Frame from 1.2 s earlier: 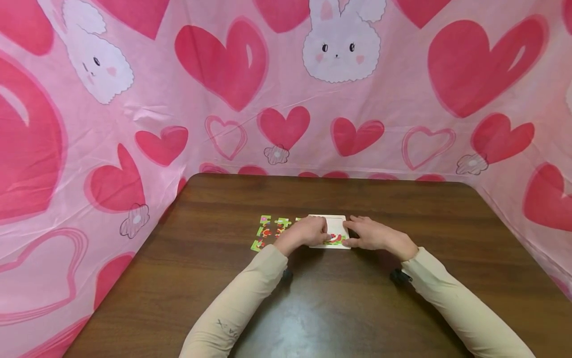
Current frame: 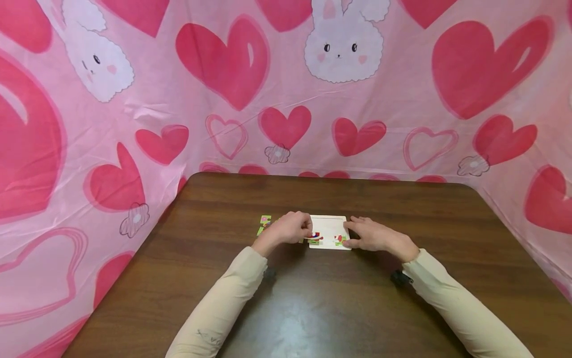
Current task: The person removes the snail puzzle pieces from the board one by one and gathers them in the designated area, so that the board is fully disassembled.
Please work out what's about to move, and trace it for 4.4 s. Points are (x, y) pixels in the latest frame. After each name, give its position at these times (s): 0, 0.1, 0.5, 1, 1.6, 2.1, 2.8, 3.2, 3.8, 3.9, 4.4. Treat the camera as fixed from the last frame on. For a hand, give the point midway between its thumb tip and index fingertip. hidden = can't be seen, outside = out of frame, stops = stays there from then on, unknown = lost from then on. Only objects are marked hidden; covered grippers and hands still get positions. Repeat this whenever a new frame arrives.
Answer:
red, white and green puzzle piece: (316, 238) (312, 238) (299, 241) (286, 244) (275, 246) stops
left hand: (310, 235) (306, 235) (294, 237) (281, 240) (270, 243) (271, 244) (295, 232) (311, 230) (330, 234) (333, 234) (342, 237)

